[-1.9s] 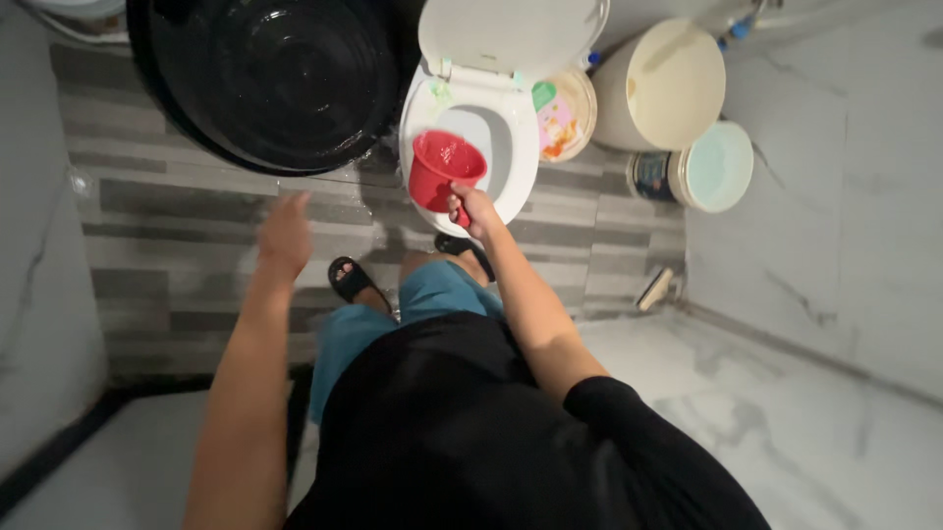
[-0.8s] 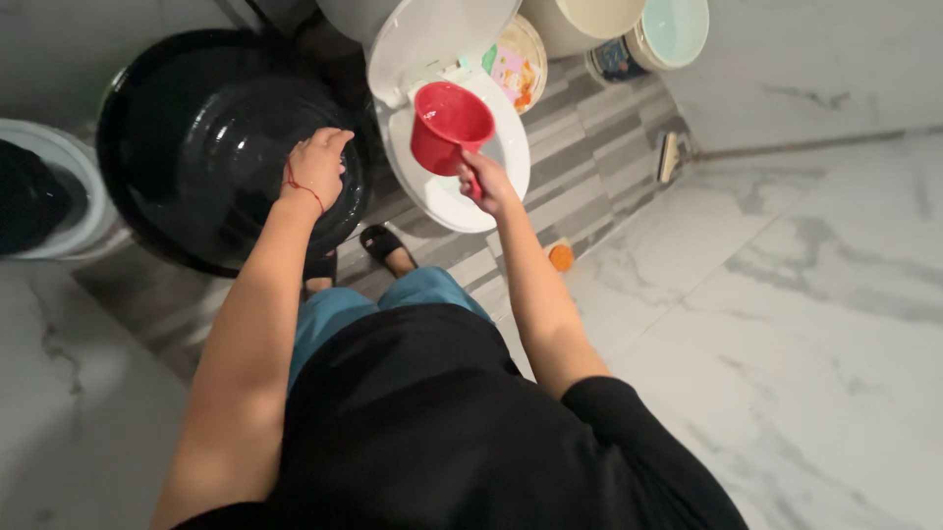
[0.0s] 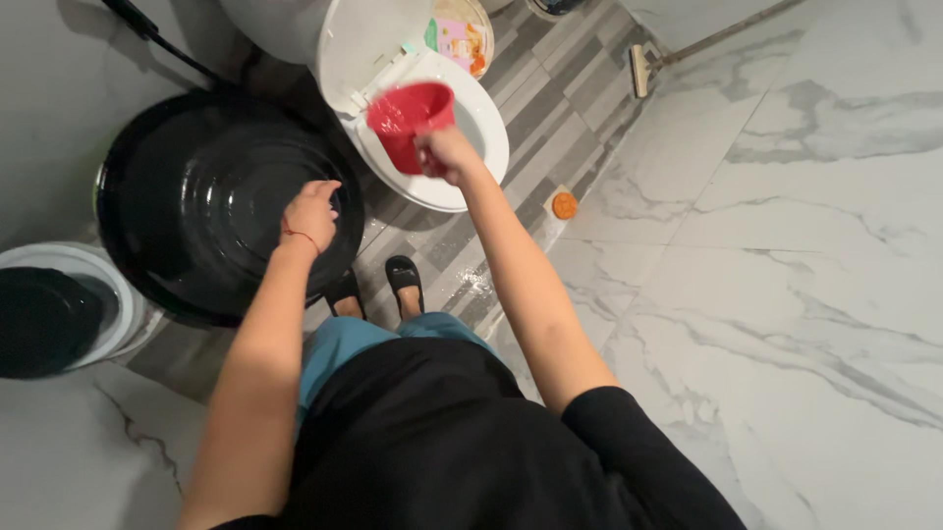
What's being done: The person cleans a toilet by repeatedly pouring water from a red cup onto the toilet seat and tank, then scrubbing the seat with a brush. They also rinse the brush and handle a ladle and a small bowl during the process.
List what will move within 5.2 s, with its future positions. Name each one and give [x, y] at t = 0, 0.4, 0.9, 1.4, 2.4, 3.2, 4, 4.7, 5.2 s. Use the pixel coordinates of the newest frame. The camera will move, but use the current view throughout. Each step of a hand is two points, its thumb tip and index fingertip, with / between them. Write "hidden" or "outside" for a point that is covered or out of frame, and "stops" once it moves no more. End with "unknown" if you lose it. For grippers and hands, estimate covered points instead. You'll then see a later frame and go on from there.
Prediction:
red plastic cup with handle: [411, 125] [458, 146] [453, 126] [499, 141] [488, 115] [317, 224] [154, 250] [140, 242] [204, 209]
small white cleaning brush: hidden hidden hidden [331, 222] [342, 233] outside outside outside outside
left hand: [329, 213]/[339, 185] [348, 206]/[356, 177] [368, 212]/[378, 183] [328, 225]/[331, 196] [343, 235]/[337, 202] outside outside outside [101, 242]/[103, 232]
right hand: [420, 143]/[422, 145] [475, 175]/[476, 179] [452, 142]/[452, 148] [505, 155]/[506, 162] [499, 135]/[498, 149] [370, 264]/[363, 254] [215, 313]/[212, 296] [210, 302]/[208, 291] [278, 259]/[273, 237]

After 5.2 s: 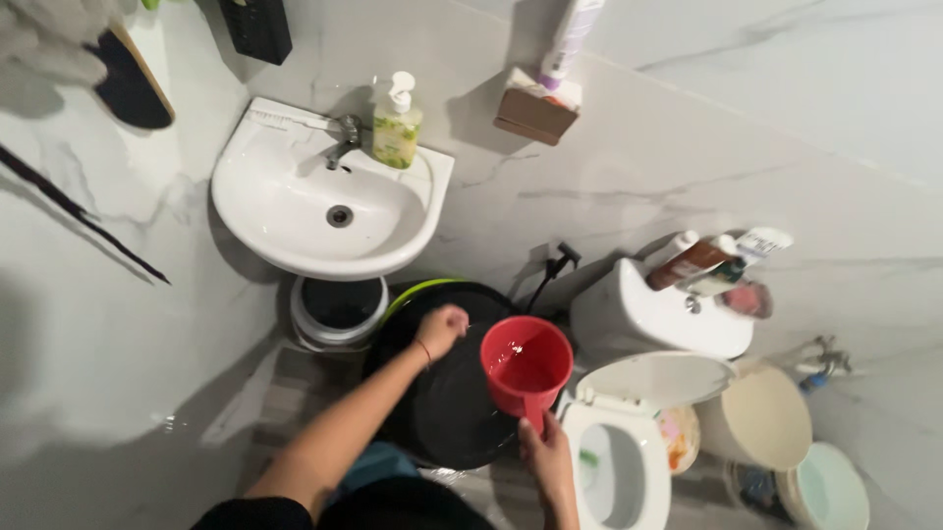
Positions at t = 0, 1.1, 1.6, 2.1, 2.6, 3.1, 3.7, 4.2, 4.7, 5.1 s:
red plastic cup with handle: [526, 365] [646, 519] outside outside [765, 518] outside outside [810, 480] [820, 480] [820, 480]
long-handled toilet brush: hidden hidden hidden [652, 374] [652, 374] [652, 374] [652, 374] [654, 372] [714, 372] [757, 436]
left hand: [458, 322]/[464, 320] [588, 474]/[601, 475] outside/[633, 529] [659, 520]/[665, 520] [715, 482]/[716, 479] [722, 526]/[717, 520] [690, 430]/[686, 431] [637, 375]/[630, 378] [717, 403]/[713, 409] [802, 496]/[814, 496]
right hand: [524, 425]/[528, 412] outside outside outside outside outside [891, 521]/[883, 523] [809, 472]/[808, 466] [744, 420]/[731, 422] [760, 465]/[754, 469]

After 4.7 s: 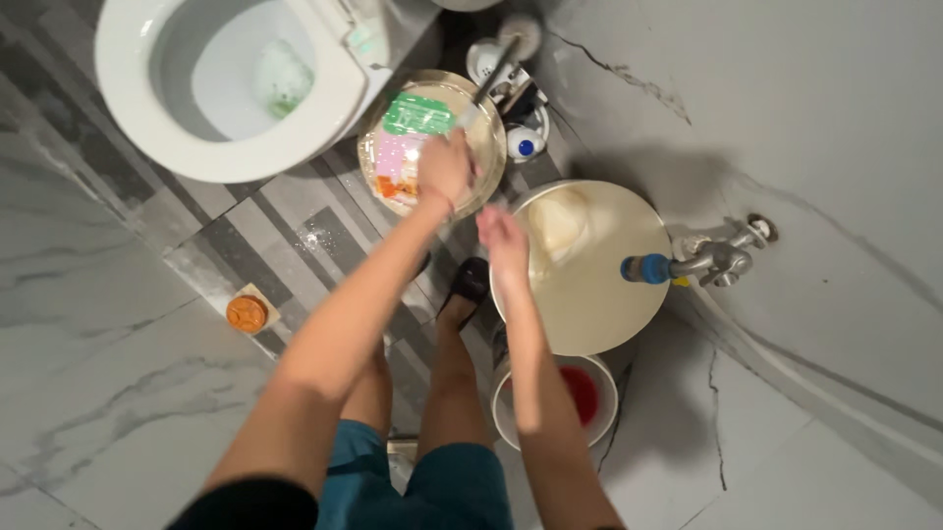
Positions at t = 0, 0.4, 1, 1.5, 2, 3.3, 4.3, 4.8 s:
long-handled toilet brush: [494, 78] [433, 208] [261, 230] [248, 92] [274, 87] [151, 117] [226, 113] [188, 135]
left hand: [466, 144]/[461, 155] [399, 316]/[418, 335] [278, 356]/[290, 356] [127, 279]/[146, 271] [111, 291]/[126, 283] [156, 306]/[169, 298] [195, 319]/[205, 311] [197, 313]/[210, 305]
right hand: [491, 216]/[484, 210] [425, 258]/[418, 259] [300, 321]/[307, 306] [305, 179]/[320, 148] [319, 173]/[328, 137] [201, 217]/[216, 206] [244, 194]/[255, 178] [229, 214]/[237, 186]

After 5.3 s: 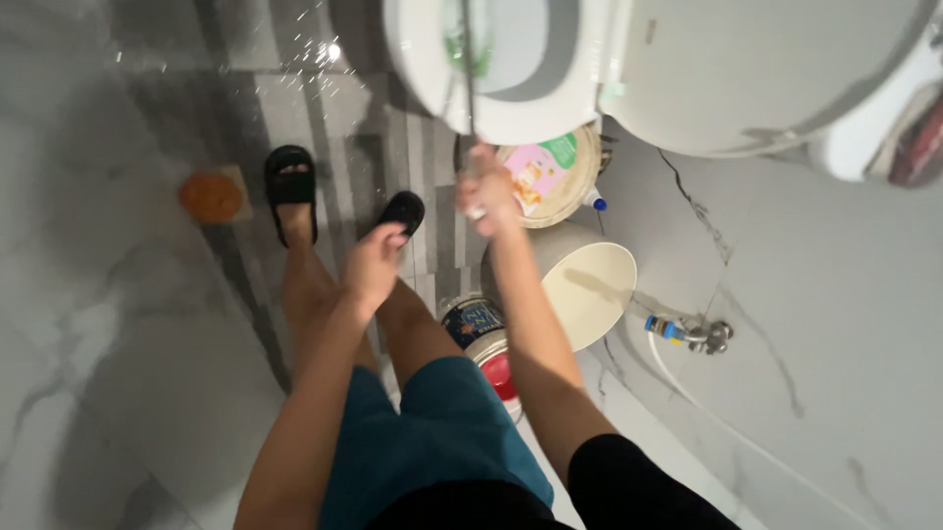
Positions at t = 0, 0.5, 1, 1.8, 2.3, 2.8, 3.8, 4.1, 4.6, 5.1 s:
long-handled toilet brush: [469, 81] [457, 64] [456, 76] [532, 86] [482, 119] [483, 116] [501, 104] [503, 113] [541, 108] [564, 89]
left hand: [399, 232]/[403, 223] [461, 172]/[464, 147] [458, 191]/[461, 158] [497, 150]/[478, 113] [486, 249]/[484, 230] [491, 201]/[488, 192] [455, 221]/[453, 210] [452, 226]/[450, 215] [476, 242]/[470, 231] [423, 218]/[421, 208]
right hand: [474, 168]/[478, 136] [468, 160]/[471, 139] [471, 145]/[476, 132] [499, 116]/[505, 103] [513, 213]/[523, 167] [509, 203]/[513, 161] [487, 157]/[483, 142] [525, 171]/[531, 143] [575, 142]/[562, 135] [620, 109]/[621, 106]

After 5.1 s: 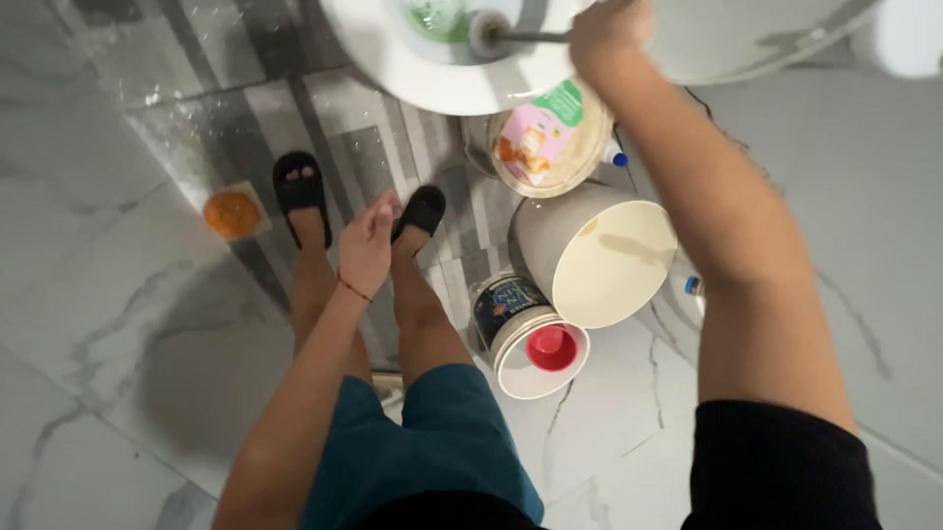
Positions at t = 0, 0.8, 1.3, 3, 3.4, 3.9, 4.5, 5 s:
long-handled toilet brush: [528, 35] [546, 0] [592, 9] hidden [500, 90] [601, 168] hidden hidden
left hand: [385, 207]/[389, 197] [364, 202]/[371, 190] [403, 182]/[400, 163] [422, 214]/[422, 199] [447, 213]/[445, 199] [558, 236]/[553, 223] [608, 131]/[599, 110] [589, 133]/[596, 103]
right hand: [595, 44]/[599, 40] [610, 24]/[615, 9] [604, 60]/[610, 26] [538, 81]/[533, 60] [557, 178]/[549, 180] [549, 252]/[544, 236] [592, 118]/[587, 111] [605, 240]/[592, 225]

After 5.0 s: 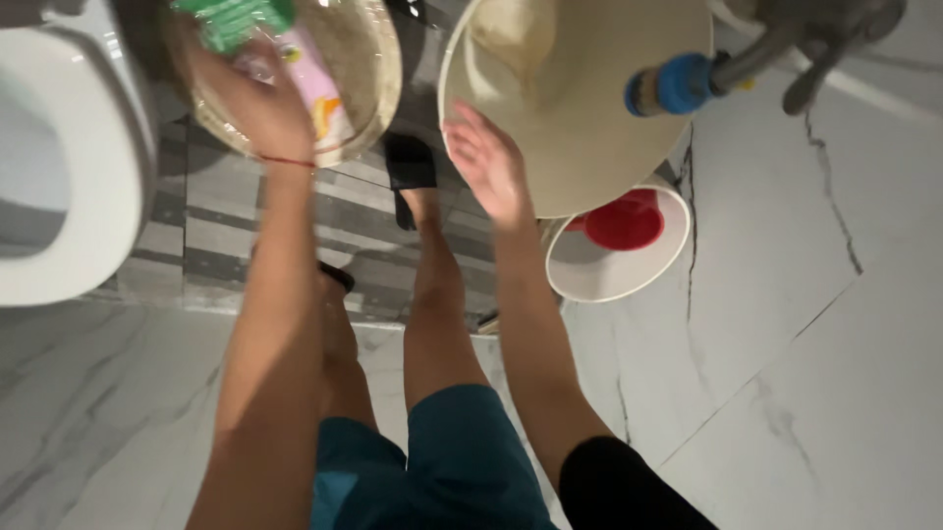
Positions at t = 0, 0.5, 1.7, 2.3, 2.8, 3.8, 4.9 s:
cream plastic ladle: [511, 29] [511, 29] [466, 103] [457, 124] [496, 147] [204, 186] [204, 192]
large cream bucket: [575, 96] [575, 96] [507, 173] [504, 179] [537, 148] [504, 117] [504, 117]
right hand: [479, 120]/[455, 105] [532, 153]/[519, 148] [482, 108]/[495, 99] [447, 143]/[446, 155] [488, 198]/[487, 225] [243, 327]/[255, 331] [245, 314]/[241, 309]

